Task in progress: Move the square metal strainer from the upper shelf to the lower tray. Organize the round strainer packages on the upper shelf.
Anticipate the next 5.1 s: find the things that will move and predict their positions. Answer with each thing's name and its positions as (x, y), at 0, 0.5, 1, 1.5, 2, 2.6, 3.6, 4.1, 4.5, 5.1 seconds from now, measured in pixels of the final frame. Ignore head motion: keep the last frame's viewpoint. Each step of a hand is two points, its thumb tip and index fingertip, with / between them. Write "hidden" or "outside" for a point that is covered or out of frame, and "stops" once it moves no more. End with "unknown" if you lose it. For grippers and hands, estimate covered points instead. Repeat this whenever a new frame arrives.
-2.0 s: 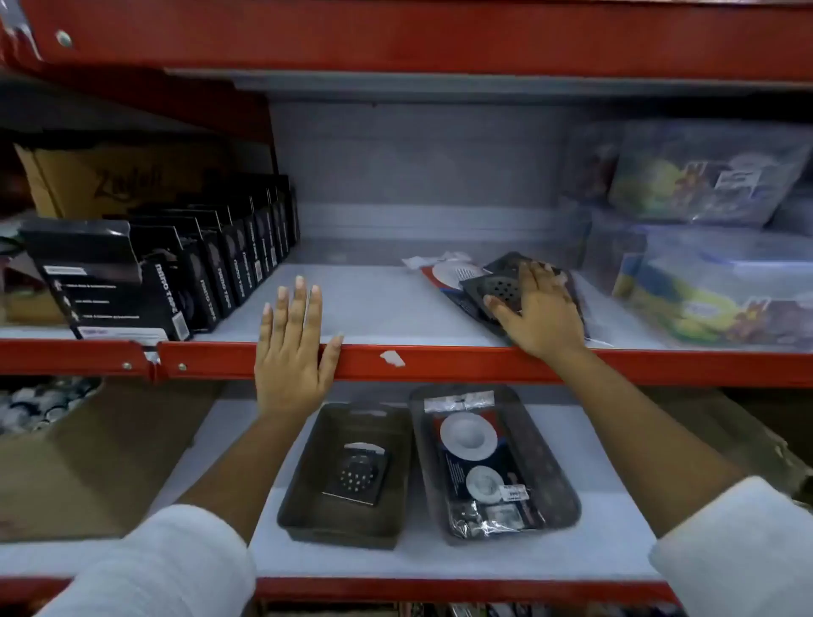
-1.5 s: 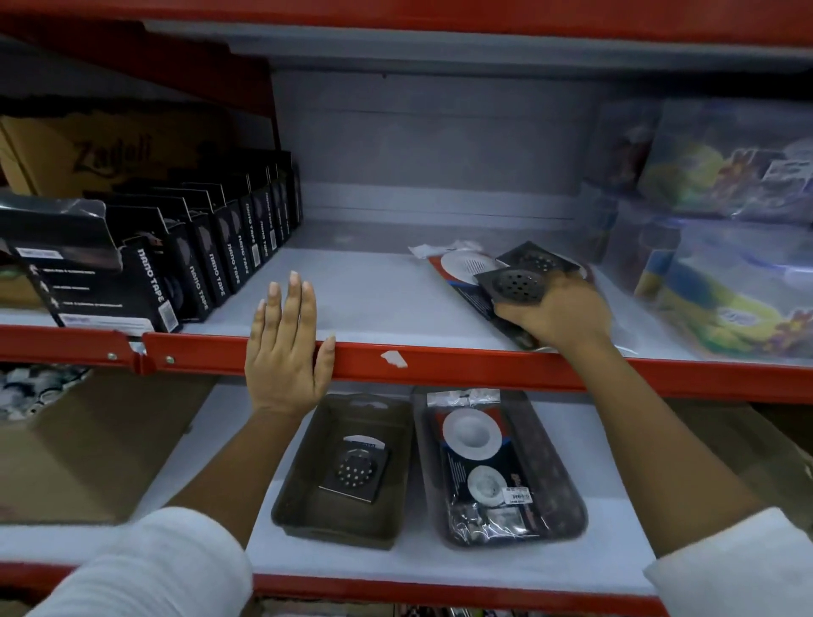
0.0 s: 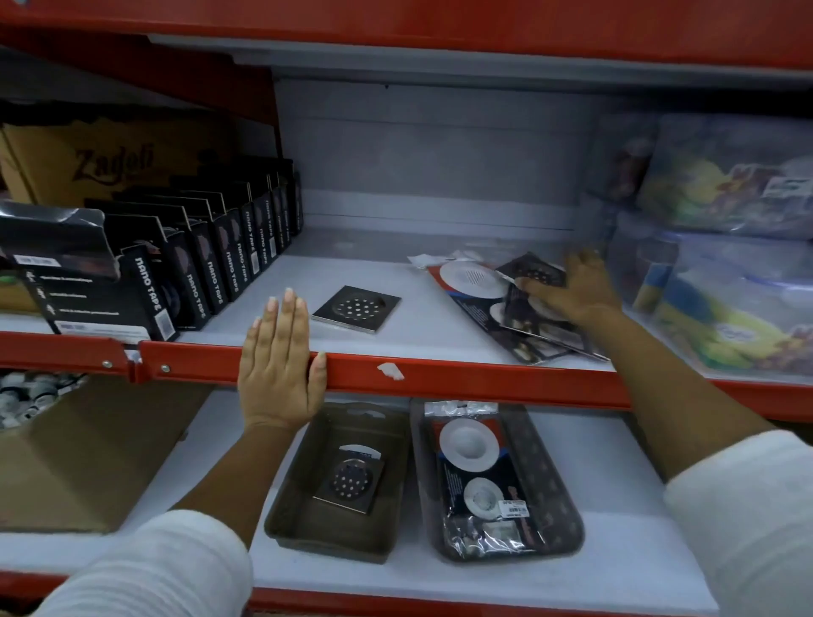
square metal strainer: (535, 272) (537, 274) (434, 269) (358, 301) (350, 303) (373, 305) stops
round strainer package: (544, 321) (544, 321) (544, 321) (544, 321) (544, 321) (563, 292) (515, 282) (491, 295) (509, 300) (507, 302)
left hand: (316, 345)/(290, 296) (316, 344)/(291, 296) (317, 343)/(291, 294) (317, 343)/(291, 295) (318, 346)/(295, 294) (469, 309)/(451, 278) (540, 320)/(512, 294) (514, 307)/(515, 303) (477, 310)/(486, 307) (386, 295)/(356, 264)
right hand: (515, 282)/(561, 257) (528, 296)/(542, 285) (441, 303)/(448, 264) (365, 325)/(381, 306) (369, 328)/(368, 309) (507, 286)/(519, 267) (544, 297)/(555, 269) (524, 302)/(521, 287) (539, 329)/(541, 328) (428, 305)/(441, 272)

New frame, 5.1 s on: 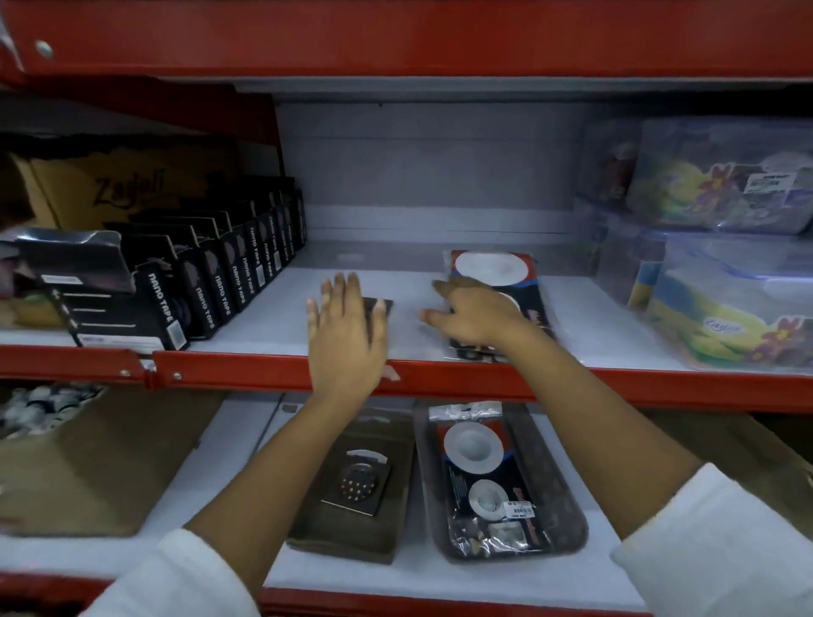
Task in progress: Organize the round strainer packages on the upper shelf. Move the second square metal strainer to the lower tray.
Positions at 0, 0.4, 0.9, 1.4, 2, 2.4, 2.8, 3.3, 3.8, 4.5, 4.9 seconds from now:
square metal strainer: hidden hidden hidden (346, 317) (346, 317) (346, 317) (346, 317) (343, 315) (339, 295) (353, 489) (348, 493)
square metal strainer: (377, 308) (341, 311) (331, 310) (329, 409) (343, 482) (340, 484) (340, 484) (340, 484) (340, 484) hidden hidden
left hand: (380, 301)/(351, 273) (309, 365)/(280, 321) (301, 368)/(278, 325) (299, 362)/(280, 325) (301, 366)/(282, 329) stops
right hand: (421, 309)/(434, 278) (330, 333)/(354, 314) (329, 327)/(359, 318) (334, 462)/(379, 365) (334, 517)/(359, 474) (331, 503)/(357, 446) (337, 418)/(366, 350) (331, 335)/(358, 296) (329, 317)/(358, 294) (340, 528)/(373, 466) (335, 519)/(360, 463)

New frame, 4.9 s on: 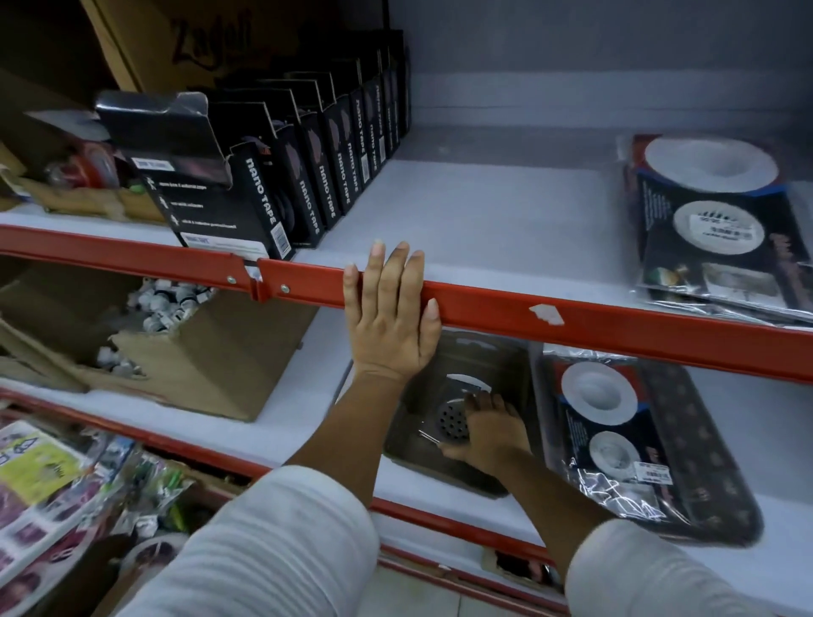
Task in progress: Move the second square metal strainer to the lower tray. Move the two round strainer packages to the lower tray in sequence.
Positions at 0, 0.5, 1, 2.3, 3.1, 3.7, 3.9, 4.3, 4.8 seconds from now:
round strainer package: (719, 225) (719, 225) (719, 225) outside (635, 485) stops
round strainer package: hidden hidden hidden hidden (729, 251) (729, 251) (729, 251) (703, 236) (750, 201)
left hand: (428, 292)/(409, 246) (426, 288)/(408, 243) (527, 327)/(488, 258) (725, 569)/(687, 461) (622, 517)/(574, 468) (661, 530)/(643, 445) (739, 425)/(715, 328) (676, 221)/(622, 224) (732, 174)/(699, 175)
right hand: (439, 447)/(466, 392) (451, 439)/(477, 384) (601, 328)/(678, 235) (812, 562)/outside (654, 513)/(683, 480) (710, 524)/(780, 455) (790, 419)/outside (764, 225)/(809, 214) (811, 180)/(805, 171)

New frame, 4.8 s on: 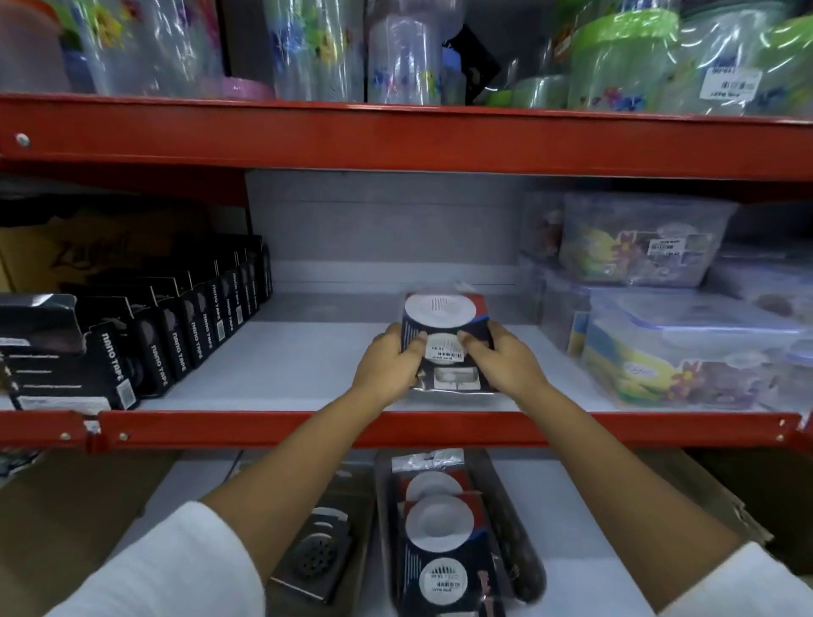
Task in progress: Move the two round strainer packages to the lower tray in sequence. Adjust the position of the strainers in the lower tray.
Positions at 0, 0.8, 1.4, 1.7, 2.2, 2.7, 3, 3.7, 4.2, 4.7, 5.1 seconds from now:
round strainer package: (446, 343) (444, 561) (444, 555) (450, 541) (452, 551) (452, 551) (452, 551) (452, 551) (452, 551) (448, 542) (447, 520)
left hand: (422, 331)/(417, 331) outside/(393, 610) (447, 593)/(429, 574) (448, 579)/(429, 557) outside/(357, 568) (284, 565)/(275, 549) (287, 570)/(292, 560) (288, 556)/(299, 539) (340, 570)/(334, 521) outside/(427, 573) (444, 584)/(428, 547)
right hand: (461, 332)/(468, 327) outside/(505, 583) (456, 581)/(484, 539) (460, 570)/(487, 531) outside/(412, 554) (311, 560)/(324, 548) (317, 558)/(332, 547) (313, 554)/(328, 527) (354, 544)/(376, 497) (465, 611)/(468, 565) (466, 569)/(463, 531)

